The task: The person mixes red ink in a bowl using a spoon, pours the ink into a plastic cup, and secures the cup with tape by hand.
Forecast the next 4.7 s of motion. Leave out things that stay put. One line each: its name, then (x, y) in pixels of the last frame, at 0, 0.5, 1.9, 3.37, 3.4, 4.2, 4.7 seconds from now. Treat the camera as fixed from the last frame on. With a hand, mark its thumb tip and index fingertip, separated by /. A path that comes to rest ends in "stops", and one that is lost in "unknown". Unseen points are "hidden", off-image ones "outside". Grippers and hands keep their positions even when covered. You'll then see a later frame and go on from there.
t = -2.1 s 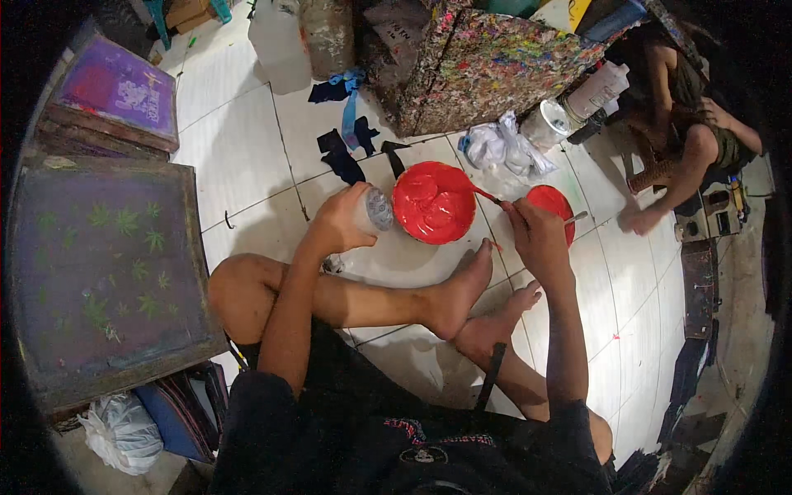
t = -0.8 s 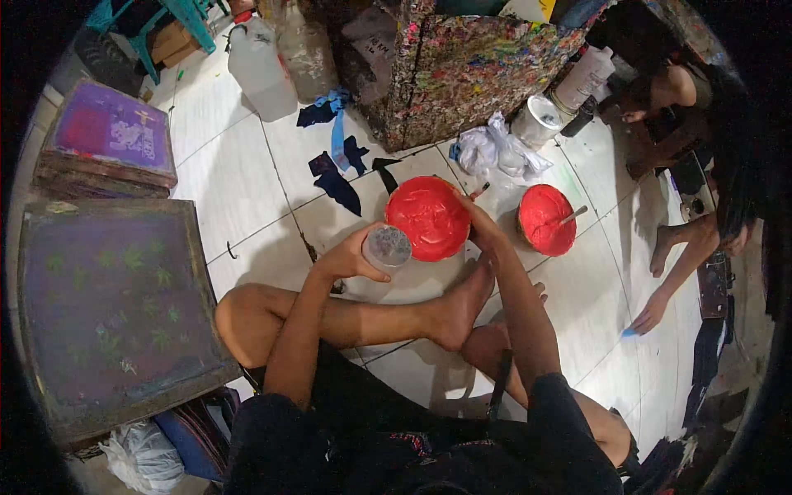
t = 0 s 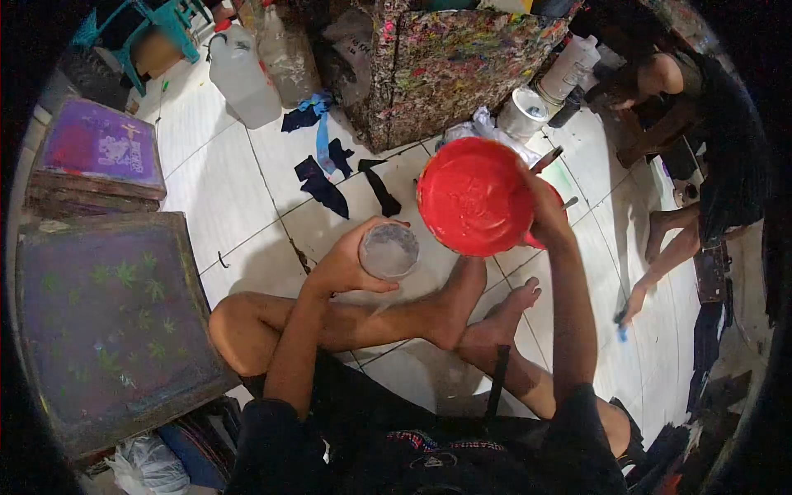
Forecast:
large bowl of red ink: (475, 197) (511, 167) (497, 144) (499, 132) (498, 132) (501, 130) (506, 132)
clear plastic cup: (389, 252) (435, 224) (433, 217) stops
ink-coated metal spoon: (540, 166) (578, 117) (569, 70) (567, 52) stops
left hand: (399, 290)/(404, 226) (457, 264)/(440, 199) (459, 242)/(433, 186) stops
right hand: (521, 161)/(497, 160) (555, 115)/(535, 126) (537, 83)/(531, 95) (538, 60)/(530, 76) stops

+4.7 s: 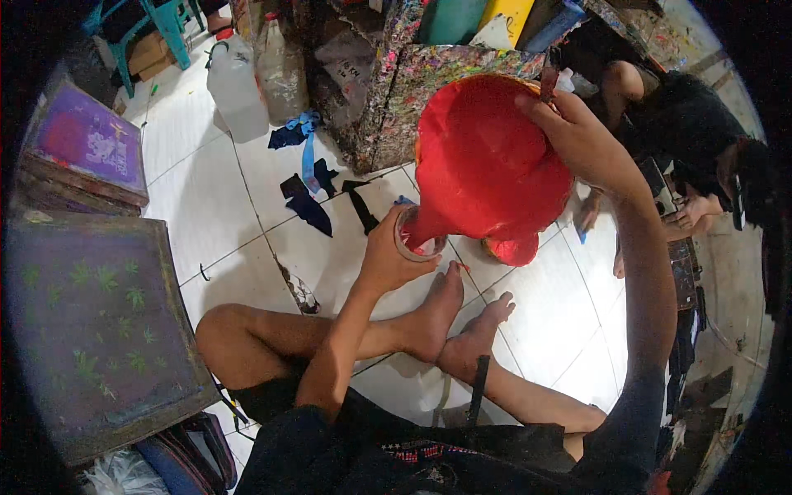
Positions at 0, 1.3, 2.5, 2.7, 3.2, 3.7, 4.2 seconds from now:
ink-coated metal spoon: (547, 89) (545, 84) (530, 78) (532, 80) (526, 84) (518, 87) (508, 88)
right hand: (520, 97)/(511, 108) (520, 99)/(507, 105) (505, 99)/(498, 100) (504, 99)/(494, 99) (506, 100)/(498, 98) (499, 103)/(483, 90) (494, 104)/(478, 88)

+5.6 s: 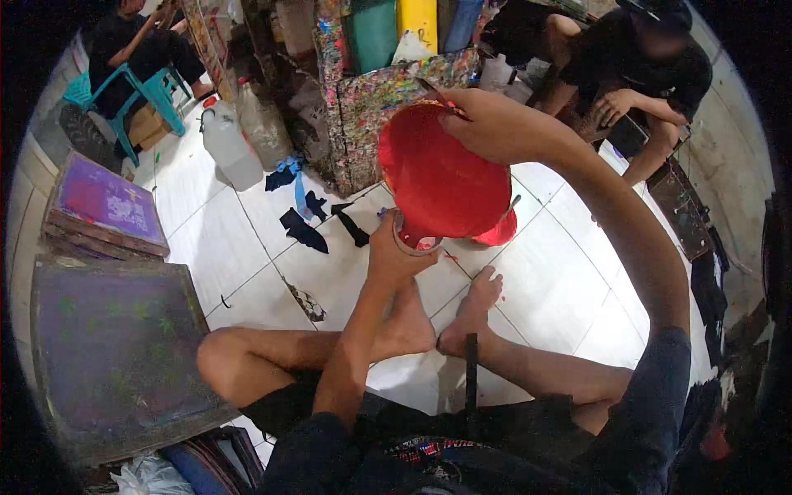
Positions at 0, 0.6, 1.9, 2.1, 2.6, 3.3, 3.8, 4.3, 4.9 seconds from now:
large bowl of red ink: (445, 170) (490, 205) (511, 228) (513, 229) (508, 228) (509, 230) (503, 229) (498, 235) (493, 225)
clear plastic cup: (417, 240) (460, 262) (479, 282) (482, 282) (478, 281) (474, 279) (478, 285) stops
ink-coated metal spoon: (441, 98) (491, 142) (516, 176) (518, 179) (512, 178) (512, 180) (507, 184) (496, 196) (499, 182)
left hand: (442, 252)/(412, 209) (472, 272)/(449, 231) (485, 295)/(469, 256) (487, 294)/(468, 256) (481, 295)/(466, 252) (476, 298)/(461, 250) (438, 201)/(455, 189) (464, 190)/(478, 182) (448, 233)/(461, 184)
right hand: (444, 117)/(440, 112) (497, 161)/(480, 142) (520, 192)/(501, 175) (520, 195)/(503, 177) (519, 196)/(500, 173) (517, 197)/(500, 176) (510, 195)/(490, 176) (501, 209)/(477, 189) (503, 197)/(478, 177)

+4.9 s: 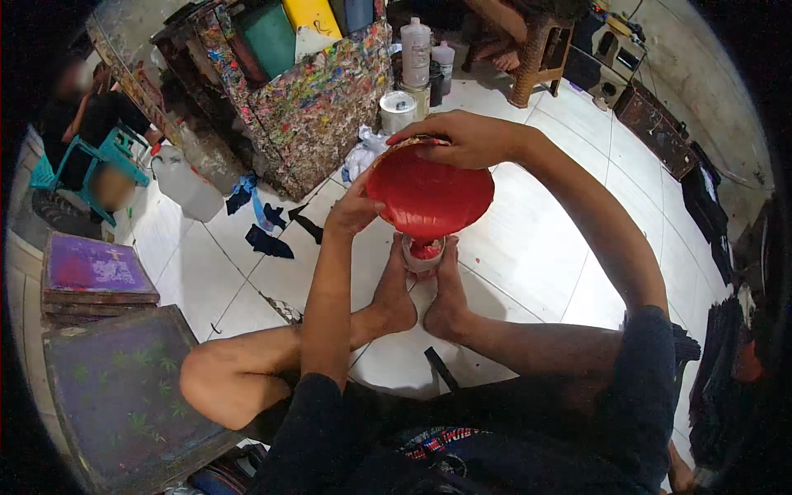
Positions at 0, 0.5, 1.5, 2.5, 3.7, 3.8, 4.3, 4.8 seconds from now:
ink-coated metal spoon: (418, 141) (424, 142) (453, 182) (464, 213) (460, 225) (465, 227) (466, 191) (463, 199)
left hand: (384, 208)/(392, 155) (390, 229)/(400, 170) (387, 231)/(385, 163) (392, 230)/(378, 159) (388, 234)/(375, 160) stops
right hand: (427, 154)/(396, 142) (427, 154)/(397, 143) (483, 206)/(465, 189) (482, 229)/(484, 228) (489, 258)/(488, 247) (490, 263)/(488, 247) (504, 213)/(492, 193) (495, 211)/(482, 193)

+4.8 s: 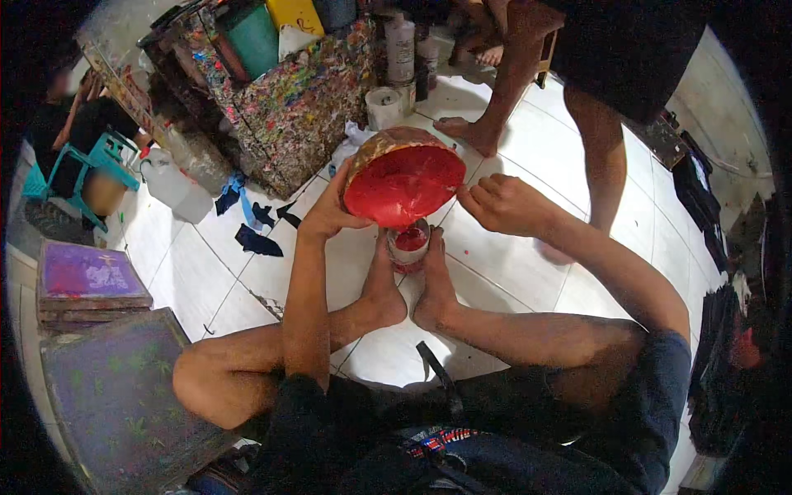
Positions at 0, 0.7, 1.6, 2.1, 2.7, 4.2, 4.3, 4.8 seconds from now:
ink-coated metal spoon: (445, 191) (429, 205) (456, 201) (447, 213) (441, 222) (427, 205) (421, 208) (398, 219)
right hand: (478, 202)/(464, 183) (464, 221)/(450, 200) (491, 223)/(476, 205) (488, 240)/(471, 214) (480, 250)/(470, 234) (430, 202)/(433, 221) (428, 211)/(433, 228) (409, 236)/(415, 248)

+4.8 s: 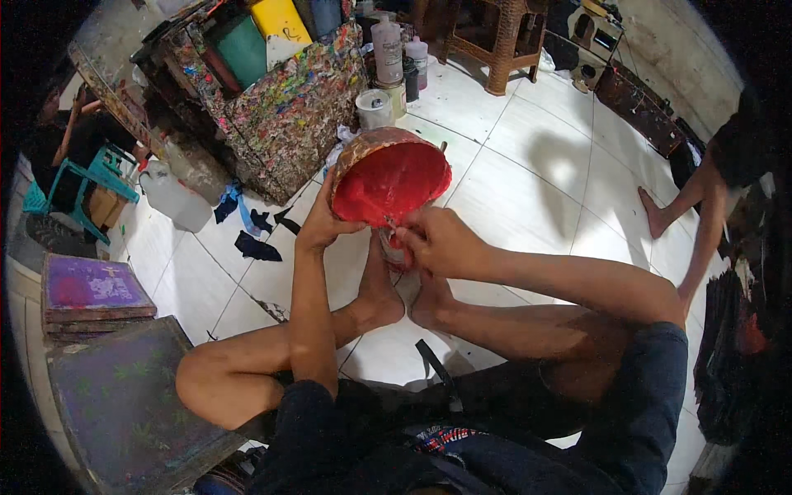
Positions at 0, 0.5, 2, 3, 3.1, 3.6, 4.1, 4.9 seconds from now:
ink-coated metal spoon: (390, 218) (437, 205) (442, 207) (444, 192) (435, 206) (440, 197) (446, 155) (433, 207)
right hand: (401, 234)/(408, 246) (451, 214)/(457, 208) (465, 231)/(474, 227) (459, 205)/(461, 192) (453, 217)/(456, 204) (459, 212)/(463, 198) (472, 173)/(476, 164) (461, 219)/(459, 205)

